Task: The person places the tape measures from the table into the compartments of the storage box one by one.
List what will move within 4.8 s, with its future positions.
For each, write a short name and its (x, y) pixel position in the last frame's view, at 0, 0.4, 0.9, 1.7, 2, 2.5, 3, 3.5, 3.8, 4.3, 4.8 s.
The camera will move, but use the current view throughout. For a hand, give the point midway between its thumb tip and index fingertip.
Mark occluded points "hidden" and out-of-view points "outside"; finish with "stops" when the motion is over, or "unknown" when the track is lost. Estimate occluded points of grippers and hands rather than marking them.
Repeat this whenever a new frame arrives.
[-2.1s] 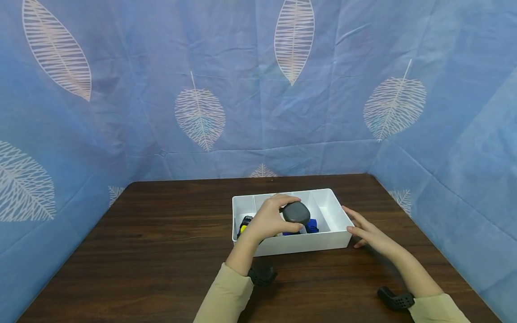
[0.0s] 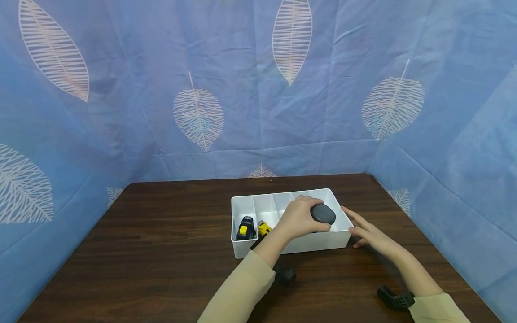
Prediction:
dark gray tape measure: (322, 214) (326, 216) (329, 214) (333, 217) (333, 218) (331, 220) (332, 224) stops
left hand: (333, 214) (335, 216) (338, 214) (343, 218) (345, 218) (349, 221) (347, 225) (348, 227) (349, 230) (346, 231) unknown

